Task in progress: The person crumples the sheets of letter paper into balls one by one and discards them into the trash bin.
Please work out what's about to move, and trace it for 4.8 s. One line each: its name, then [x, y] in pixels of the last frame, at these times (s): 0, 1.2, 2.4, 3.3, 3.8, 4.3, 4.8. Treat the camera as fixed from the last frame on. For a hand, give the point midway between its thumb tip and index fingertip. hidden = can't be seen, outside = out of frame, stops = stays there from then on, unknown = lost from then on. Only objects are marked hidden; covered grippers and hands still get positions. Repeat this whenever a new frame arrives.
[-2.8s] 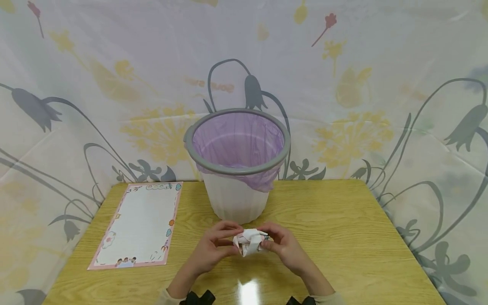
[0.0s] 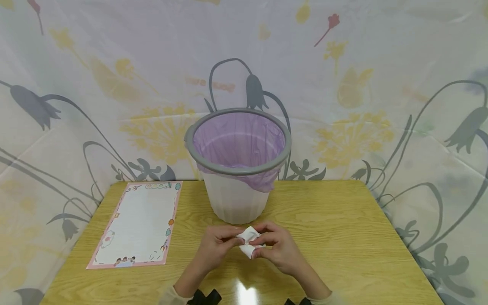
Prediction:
pink-bordered letter paper: [250, 241] [252, 244] [251, 240] [258, 227] [267, 221] [282, 212] [303, 189]
left hand: [248, 236] [257, 244] [255, 240] [228, 207] [198, 166] [203, 153] [203, 153]
right hand: [253, 250] [255, 242] [254, 236] [263, 228] [271, 223] [285, 215] [307, 191]

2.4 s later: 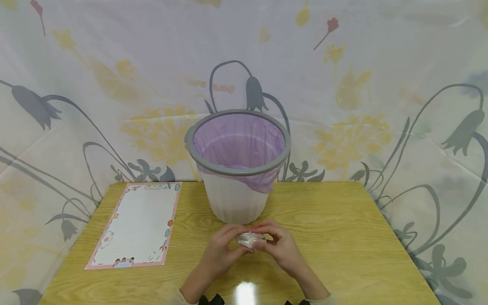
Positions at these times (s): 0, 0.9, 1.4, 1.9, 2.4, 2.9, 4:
pink-bordered letter paper: [250, 241] [257, 228] [266, 221] [281, 213] [302, 190] [314, 161] [267, 122]
left hand: [254, 240] [228, 208] [197, 167] [203, 153] stops
right hand: [254, 237] [262, 229] [270, 223] [284, 216] [306, 192] [319, 163] [275, 120]

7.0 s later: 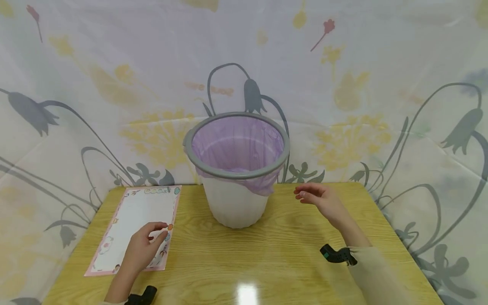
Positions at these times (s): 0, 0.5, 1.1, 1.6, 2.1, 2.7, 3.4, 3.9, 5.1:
pink-bordered letter paper: [137, 227] [138, 229] [152, 234] [176, 232] [178, 229] [181, 233] [206, 224] [229, 226] [249, 234]
left hand: [171, 226] [172, 242] [188, 243] [204, 250] [213, 249] [209, 235] [197, 216] [185, 210] [226, 232]
right hand: [299, 191] [270, 220] [233, 239] [222, 242] [218, 240] [217, 234] [243, 221] [268, 213] [276, 214]

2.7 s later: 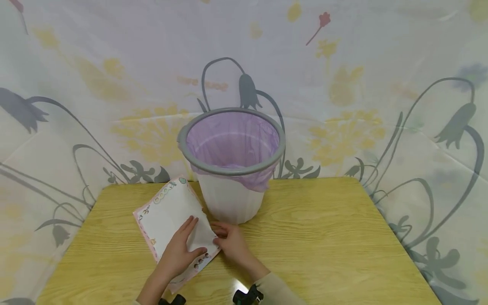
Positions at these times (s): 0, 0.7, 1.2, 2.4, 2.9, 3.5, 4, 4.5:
pink-bordered letter paper: [177, 230] [201, 221] [225, 223] [245, 231] [249, 227] [249, 228] [251, 227] [248, 224]
left hand: [205, 232] [192, 213] [181, 208] [222, 229] [228, 228] stops
right hand: [214, 231] [239, 218] [264, 209] [271, 210] [282, 203] [278, 207] [285, 208] [280, 214]

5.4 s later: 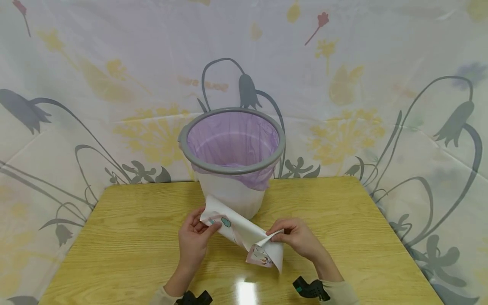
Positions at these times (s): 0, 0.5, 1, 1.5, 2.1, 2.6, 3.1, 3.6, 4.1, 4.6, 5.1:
pink-bordered letter paper: [242, 233] [247, 238] [252, 251] [250, 257] [251, 253] [257, 240] [255, 244] [254, 242] [251, 245] [250, 245] [255, 234]
left hand: [216, 215] [226, 218] [239, 230] [241, 233] [246, 229] [249, 230] [253, 234] [254, 235] [247, 236] [246, 233] [245, 229]
right hand: [270, 236] [264, 238] [258, 241] [250, 247] [251, 237] [260, 226] [257, 228] [257, 222] [256, 224] [257, 224] [269, 223]

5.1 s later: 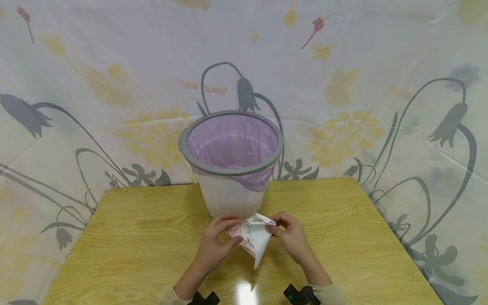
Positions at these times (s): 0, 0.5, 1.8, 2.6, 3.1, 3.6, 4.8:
pink-bordered letter paper: [255, 236] [259, 232] [254, 238] [247, 236] [248, 242] [249, 244] [256, 237]
left hand: [245, 230] [256, 243] [258, 241] [251, 238] [252, 242] [252, 244] [253, 240]
right hand: [268, 224] [271, 226] [257, 233] [258, 229] [251, 240] [248, 243] [257, 231]

